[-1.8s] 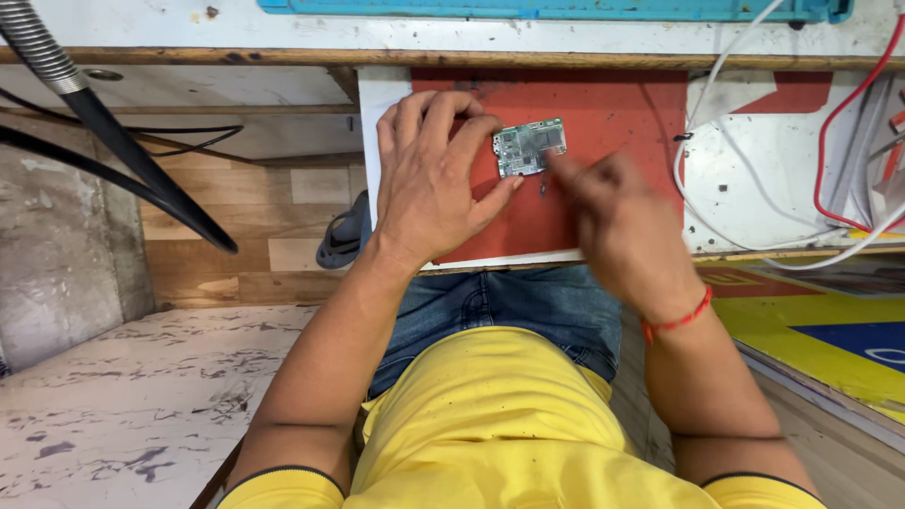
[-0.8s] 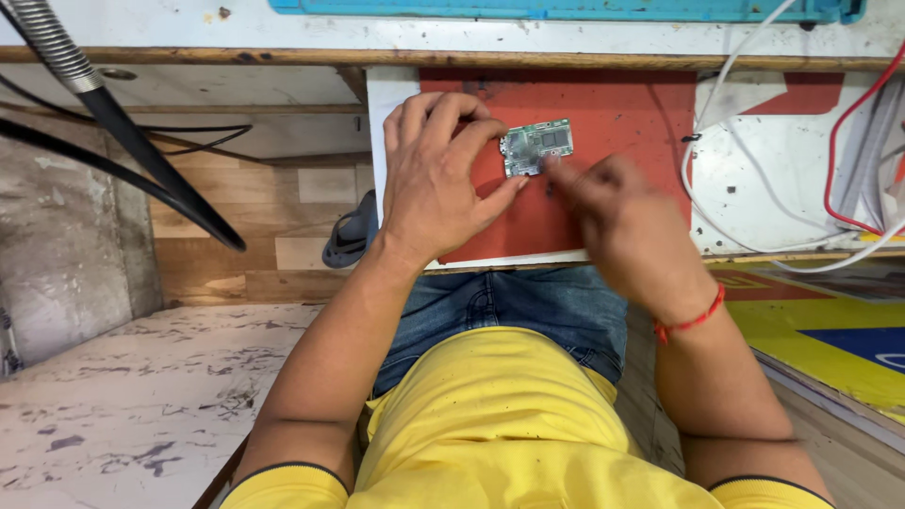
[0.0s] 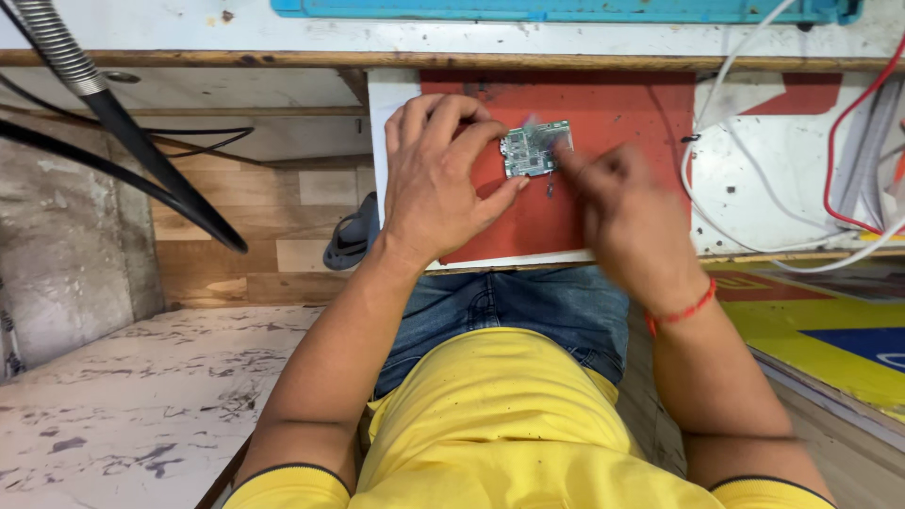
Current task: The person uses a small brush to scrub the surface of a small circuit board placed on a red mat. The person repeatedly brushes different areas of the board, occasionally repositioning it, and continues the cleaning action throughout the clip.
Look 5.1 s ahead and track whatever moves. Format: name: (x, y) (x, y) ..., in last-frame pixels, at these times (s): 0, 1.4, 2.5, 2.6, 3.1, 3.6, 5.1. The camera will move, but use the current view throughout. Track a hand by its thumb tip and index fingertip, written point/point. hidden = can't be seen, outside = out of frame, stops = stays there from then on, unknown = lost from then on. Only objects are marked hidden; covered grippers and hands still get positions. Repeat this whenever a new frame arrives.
small green circuit board: (536, 148) (540, 147) (558, 158) (551, 166) (545, 147) (546, 139) (504, 174)
purple and green toothbrush: (556, 148) (551, 167) (564, 149) (563, 165) (553, 152) (564, 135) (534, 142)

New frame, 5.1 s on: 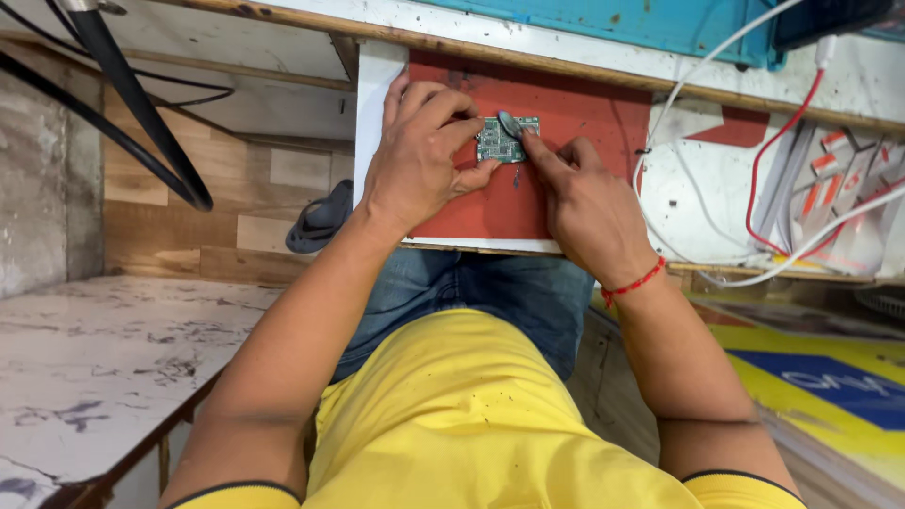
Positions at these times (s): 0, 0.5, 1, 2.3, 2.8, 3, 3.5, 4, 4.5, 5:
small green circuit board: (506, 139) (534, 158) (529, 134) (549, 135) (549, 135) (549, 135) (557, 124) (558, 106) (548, 108) (557, 107)
purple and green toothbrush: (522, 134) (529, 154) (545, 122) (627, 225) (633, 262) (650, 216) (539, 165) (562, 140) (551, 132) (553, 131)
white pull-out desk tray: (626, 170) (626, 170) (626, 170) (649, 156) (653, 169) stops
left hand: (493, 169)/(486, 123) (484, 181)/(476, 134) (499, 179)/(478, 124) (410, 200)/(410, 194) (425, 232)/(387, 204) (477, 221)/(454, 167) (503, 180)/(503, 125) (504, 181)/(501, 128) (508, 184)/(501, 128) (510, 184)/(508, 124)
right hand: (561, 184)/(533, 137) (573, 178)/(526, 146) (580, 172)/(551, 127) (604, 259)/(634, 243) (611, 290)/(637, 276) (642, 249)/(654, 214) (565, 212)/(545, 159) (579, 201)/(559, 148) (573, 194)/(550, 141) (582, 185)/(559, 139)

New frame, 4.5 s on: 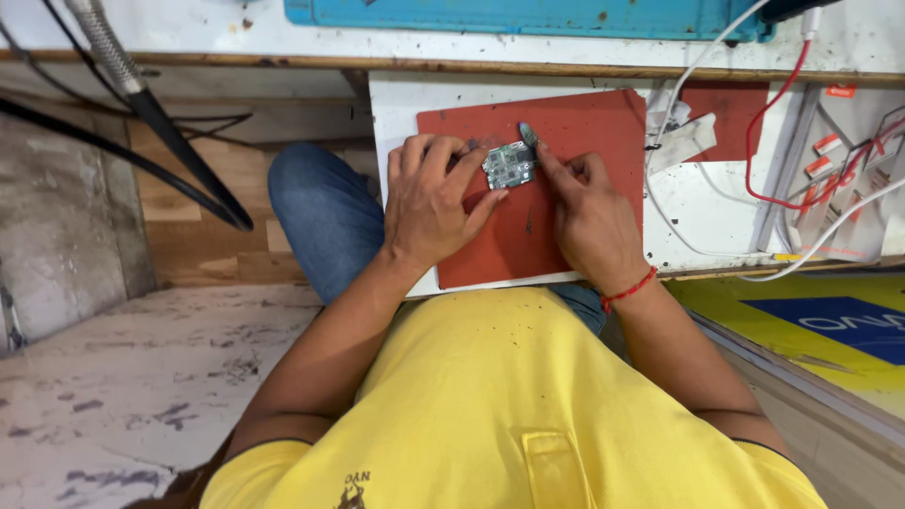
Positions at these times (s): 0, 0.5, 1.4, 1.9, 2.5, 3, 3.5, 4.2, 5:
small green circuit board: (509, 164) (515, 164) (525, 184) (520, 190) (526, 188) (520, 184) (502, 183) (515, 183) (525, 182)
purple and green toothbrush: (537, 146) (539, 145) (524, 181) (529, 167) (510, 162) (553, 159) (526, 179) (539, 172) (539, 171)
right hand: (563, 201)/(537, 155) (570, 193)/(544, 152) (566, 215)/(533, 176) (566, 208)/(536, 166) (553, 224)/(521, 175) (567, 201)/(547, 162) (561, 222)/(534, 180) (560, 222)/(540, 177) (574, 220)/(543, 171)

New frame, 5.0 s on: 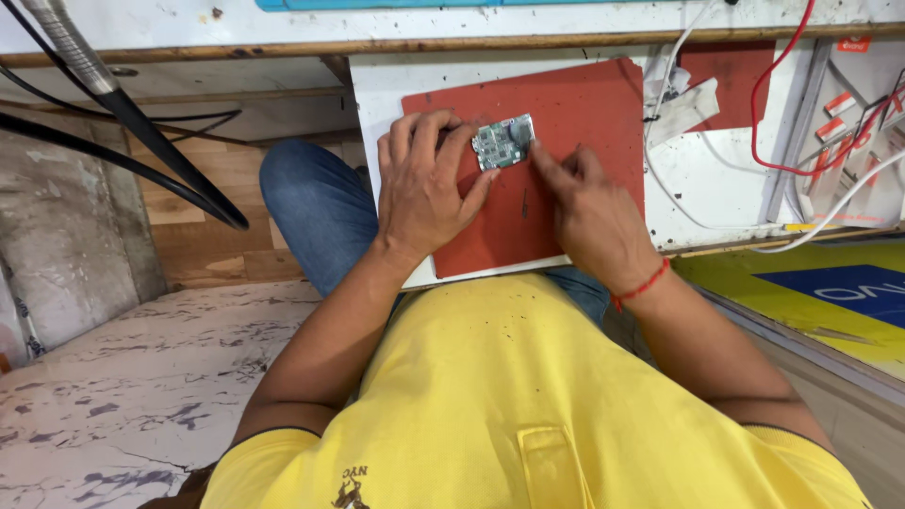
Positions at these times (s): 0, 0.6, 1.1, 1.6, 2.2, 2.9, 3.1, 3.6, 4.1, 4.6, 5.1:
small green circuit board: (503, 143) (507, 153) (505, 138) (507, 135) (507, 113) (500, 137) stops
purple and green toothbrush: (530, 143) (534, 137) (537, 136) (517, 147) (505, 136) (539, 127) (539, 129) (511, 158) (531, 129) (534, 117) (528, 122)
left hand: (491, 176)/(473, 126) (496, 180)/(477, 132) (495, 174)/(476, 126) (492, 175)/(475, 126) (491, 159)/(476, 104) (488, 178)/(473, 127) stops
right hand: (570, 191)/(535, 143) (558, 190)/(538, 132) (572, 171)/(536, 132) (558, 179)/(521, 147) (557, 177)/(519, 142) (568, 183)/(537, 135) (556, 170)/(543, 139) (551, 192)/(513, 147) (570, 173)/(538, 129) stops

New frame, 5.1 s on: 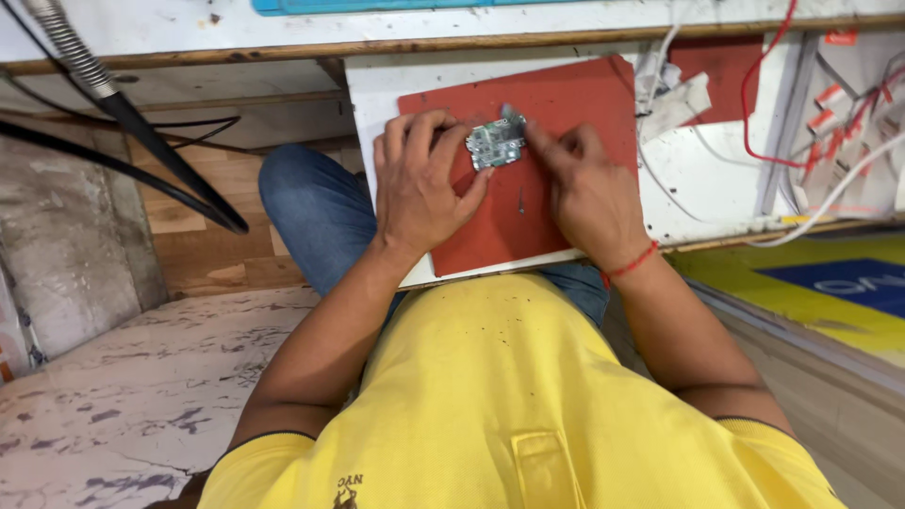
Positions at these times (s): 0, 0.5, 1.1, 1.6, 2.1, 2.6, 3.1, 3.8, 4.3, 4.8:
purple and green toothbrush: (523, 126) (516, 135) (489, 166) (510, 136) (529, 128) (527, 127) (518, 121) (528, 122) (523, 131) (532, 145)
right hand: (561, 175)/(531, 132) (540, 183)/(517, 139) (535, 196)/(500, 157) (543, 182)/(516, 139) (557, 175)/(532, 134) (552, 176)/(533, 133) (551, 172)/(527, 129) (560, 169)/(535, 129) (558, 186)/(532, 145) (556, 181)/(530, 133)

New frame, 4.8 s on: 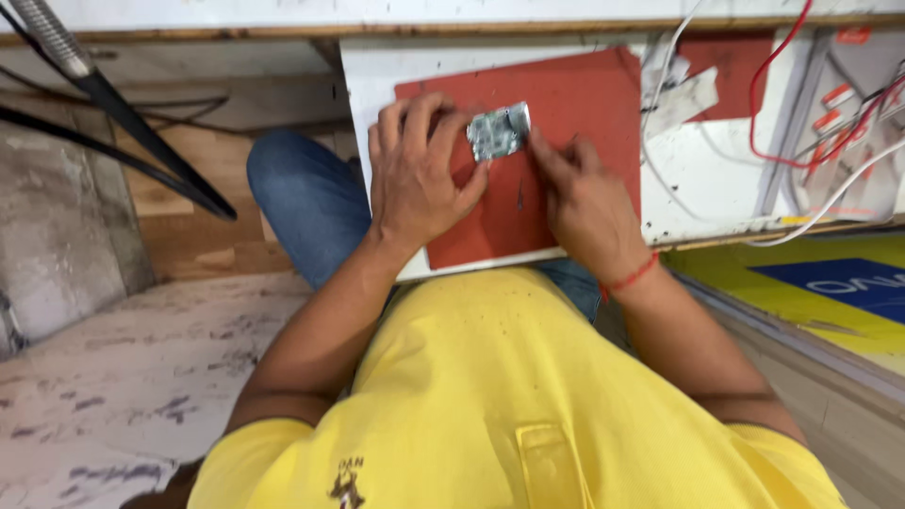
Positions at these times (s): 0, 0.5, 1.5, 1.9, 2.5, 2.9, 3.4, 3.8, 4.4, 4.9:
purple and green toothbrush: (529, 133) (505, 137) (508, 113) (501, 134) (494, 132) (499, 128) (497, 126) (498, 113) (519, 108) (514, 99)
right hand: (553, 170)/(527, 120) (542, 177)/(510, 133) (544, 169)/(509, 126) (532, 173)/(499, 131) (530, 178)/(496, 134) (531, 171)/(503, 124) (529, 165)/(496, 126) (530, 167)/(502, 125) (546, 159)/(519, 116) (537, 151)/(519, 108)

